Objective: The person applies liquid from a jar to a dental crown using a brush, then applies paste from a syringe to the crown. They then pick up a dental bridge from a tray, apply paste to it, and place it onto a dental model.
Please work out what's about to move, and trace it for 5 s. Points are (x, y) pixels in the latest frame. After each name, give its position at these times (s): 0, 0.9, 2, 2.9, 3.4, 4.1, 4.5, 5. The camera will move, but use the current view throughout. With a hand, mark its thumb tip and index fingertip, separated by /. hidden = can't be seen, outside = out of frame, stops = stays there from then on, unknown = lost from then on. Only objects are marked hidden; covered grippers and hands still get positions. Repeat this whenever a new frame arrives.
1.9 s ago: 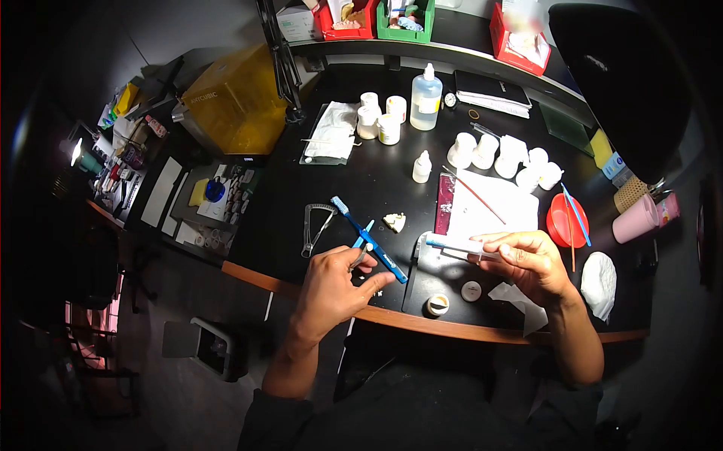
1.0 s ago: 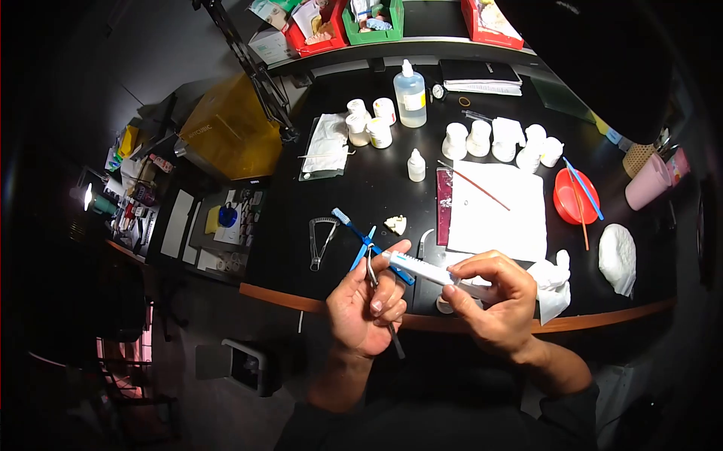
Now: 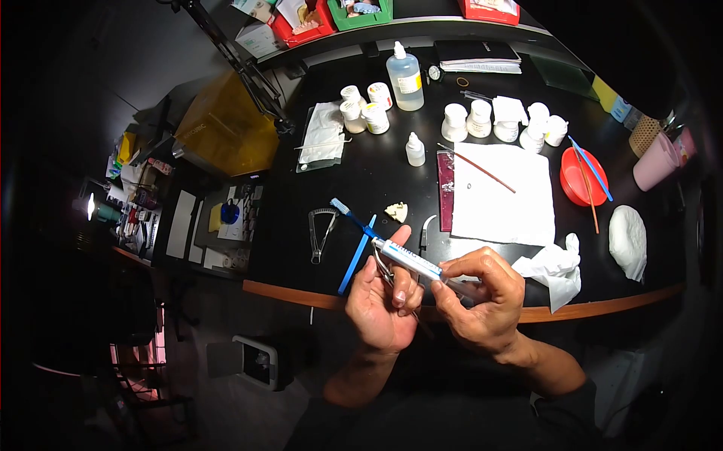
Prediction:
firing paste syringe: (425, 267) (426, 265) (426, 263) (427, 264) (433, 261) (435, 260) (437, 258) (446, 219)
metal locking forceps: (395, 286) (395, 287) (393, 287) (394, 284) (395, 286) (395, 286) (391, 289) (377, 290)
small white dental crown: (374, 240) (374, 240) (374, 239) (377, 237) (383, 239) (385, 240) (388, 243) (361, 240)
left hand: (363, 257)/(403, 226) (361, 254)/(403, 227) (365, 255)/(405, 227) (359, 252)/(401, 227) (367, 253)/(409, 230) (373, 253)/(414, 234) (373, 253)/(418, 239) (354, 255)/(392, 233)
right hand: (438, 283)/(449, 274) (439, 283)/(445, 271) (439, 276)/(446, 265) (438, 279)/(445, 267) (447, 277)/(449, 259) (450, 277)/(448, 263) (456, 271)/(451, 261) (461, 238)/(458, 224)

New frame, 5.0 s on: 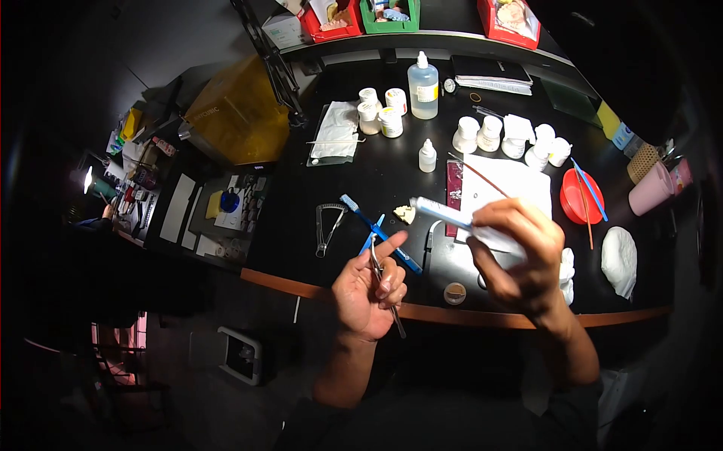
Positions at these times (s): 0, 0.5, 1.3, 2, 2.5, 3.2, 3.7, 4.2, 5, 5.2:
firing paste syringe: (461, 220) (371, 165) (389, 175) stops
metal locking forceps: (384, 285) (380, 285) (459, 223) (478, 266) (478, 257) (473, 260) (469, 258) (468, 258) (464, 246) (461, 243)
small white dental crown: (373, 236) (357, 242) (441, 165) (463, 204) (460, 216) (450, 225) (448, 225) (447, 224) (441, 223) (441, 225)
small cream dental stand with pegs: (404, 214) (404, 214) (404, 214) (437, 234) (447, 246) (451, 251) (447, 248) (444, 246) stops
left hand: (365, 249)/(403, 232) (361, 261)/(387, 249) (422, 225)/(407, 192) (439, 249)/(436, 222) (442, 256)/(446, 238) (442, 257)/(451, 241) (439, 253)/(448, 239) (437, 249)/(445, 236) (438, 253)/(439, 226) (440, 254)/(440, 224)
right hand: (473, 239)/(473, 224) (390, 175)/(383, 169) (462, 217)/(457, 231) (482, 255)/(476, 264) (479, 262)/(479, 266) (472, 270)/(473, 271) (470, 269)/(471, 270) (469, 269)/(470, 270) (464, 253)/(459, 261) (461, 251)/(457, 265)

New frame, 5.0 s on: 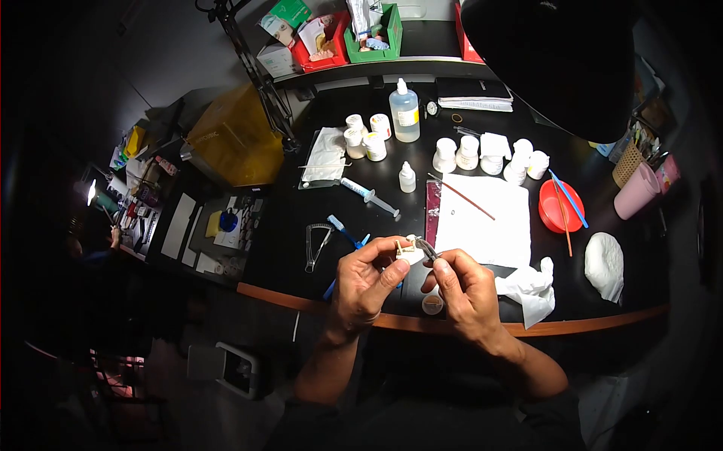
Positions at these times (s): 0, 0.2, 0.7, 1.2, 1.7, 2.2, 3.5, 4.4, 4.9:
metal locking forceps: (434, 258) (431, 255) (431, 255) (432, 255) (432, 253) (431, 253) (373, 199) stops
small white dental crown: (411, 238) (412, 239) (412, 239) (414, 239) (414, 239) (413, 240) (363, 234) (375, 233) (418, 180)
small cream dental stand with pegs: (410, 254) (410, 255) (410, 255) (411, 255) (413, 255) (412, 255) (364, 245) (377, 244) (416, 199)
thin red-handled brush: (463, 197) (463, 197) (463, 197) (463, 197) (463, 197) (463, 197) (451, 188) (468, 184) (505, 210)
left hand: (407, 264)/(410, 241) (408, 265)/(410, 238) (410, 268)/(408, 242) (411, 268)/(409, 242) (413, 270)/(410, 243) (412, 270)/(409, 243) (364, 258)/(361, 229) (367, 256)/(378, 226) (397, 199)/(426, 187)
right hand: (433, 264)/(430, 272) (430, 262)/(429, 276) (430, 260)/(428, 278) (431, 259)/(428, 275) (432, 259)/(430, 275) (430, 262)/(430, 276) (456, 202)/(453, 195) (479, 192)/(483, 187) (506, 207)/(488, 198)

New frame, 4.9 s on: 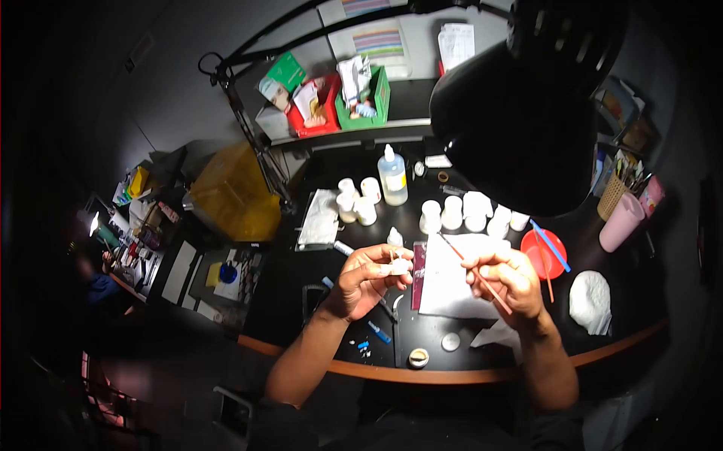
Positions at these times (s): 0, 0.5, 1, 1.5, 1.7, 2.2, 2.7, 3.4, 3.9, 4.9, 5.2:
small white dental crown: (400, 250) (396, 247) (407, 263) (411, 269) (412, 270) (412, 272) (413, 272) (414, 271) (414, 272) (424, 270) (419, 268)
small cream dental stand with pegs: (399, 267) (398, 261) (407, 275) (412, 282) stops
thin red-handled brush: (477, 275) (458, 252) (457, 290) (449, 296) (449, 296) (448, 301) (449, 302) (449, 303) (451, 302) (457, 300) (450, 300)
left hand: (381, 269)/(408, 255) (378, 266)/(409, 251) (387, 277)/(420, 264) (392, 285)/(426, 271) (396, 286)/(428, 271) (392, 289)/(426, 277) (394, 288)/(428, 277) (395, 289)/(428, 274) (396, 288)/(427, 275) (407, 293)/(421, 274) (411, 294)/(418, 272)
right hand: (480, 270)/(464, 263) (470, 262)/(455, 250) (452, 295)/(451, 284) (444, 302)/(448, 292) (442, 303)/(449, 297) (441, 304)/(448, 302) (439, 306)/(448, 303) (439, 308)/(448, 304) (441, 310)/(447, 304) (448, 305)/(456, 297) (444, 305)/(449, 301)

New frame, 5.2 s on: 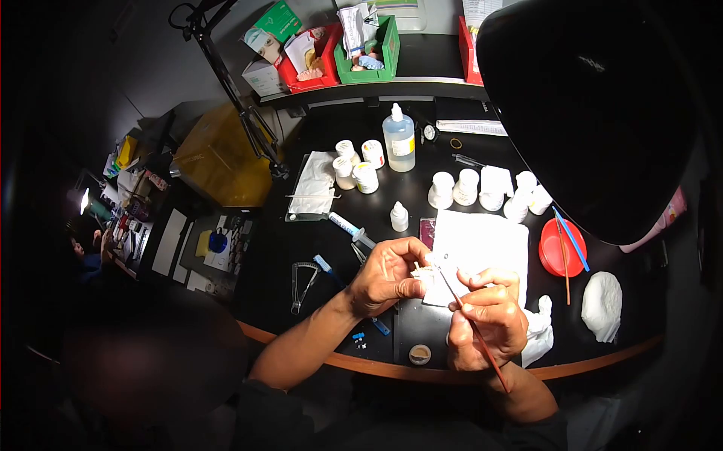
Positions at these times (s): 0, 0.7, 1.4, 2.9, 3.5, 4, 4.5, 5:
small white dental crown: (430, 259) (423, 258) (401, 262) hidden hidden (344, 214) (349, 221) hidden
small cream dental stand with pegs: (424, 276) (420, 272) (399, 268) hidden hidden (398, 266) stops
thin red-handled brush: (473, 326) (486, 327) (576, 366) (584, 378) (580, 370) (504, 291) (473, 253) (468, 259)
left hand: (419, 294)/(428, 263) (420, 292)/(421, 259) (400, 280)/(398, 259) (439, 258)/(441, 254) (431, 245)/(428, 241) (347, 212)/(343, 213) (350, 220)/(345, 214) (350, 222)/(345, 221)
right hand: (457, 311)/(466, 310) (472, 312)/(480, 308) (563, 366)/(575, 355) (576, 368)/(579, 364) (572, 356)/(577, 355) (508, 282)/(502, 274) (481, 252)/(479, 247) (390, 126)/(392, 125)

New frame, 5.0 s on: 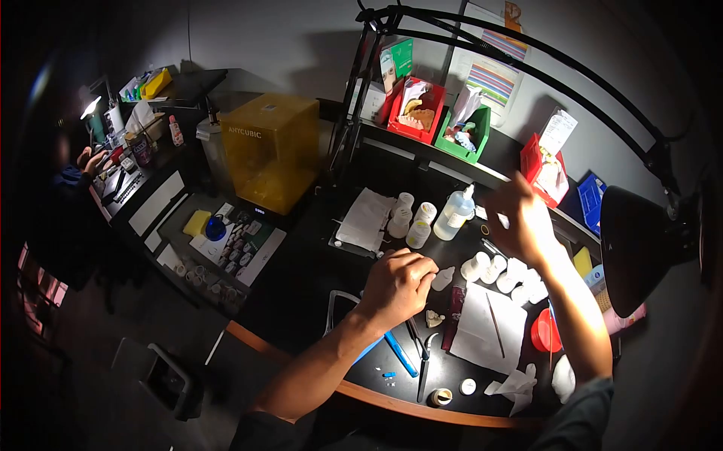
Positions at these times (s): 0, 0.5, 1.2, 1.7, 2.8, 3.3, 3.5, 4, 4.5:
left hand: (432, 273)/(432, 272) (423, 279)/(430, 272) (420, 277)/(428, 267) (420, 269)/(424, 265) stops
right hand: (490, 210)/(491, 210) (423, 118)/(417, 115) (421, 111)/(414, 110) (445, 81)/(438, 82) (470, 88)/(462, 87) (482, 103)/(471, 102) (478, 106)/(467, 105) (426, 100)/(420, 101) (422, 123)/(412, 117)

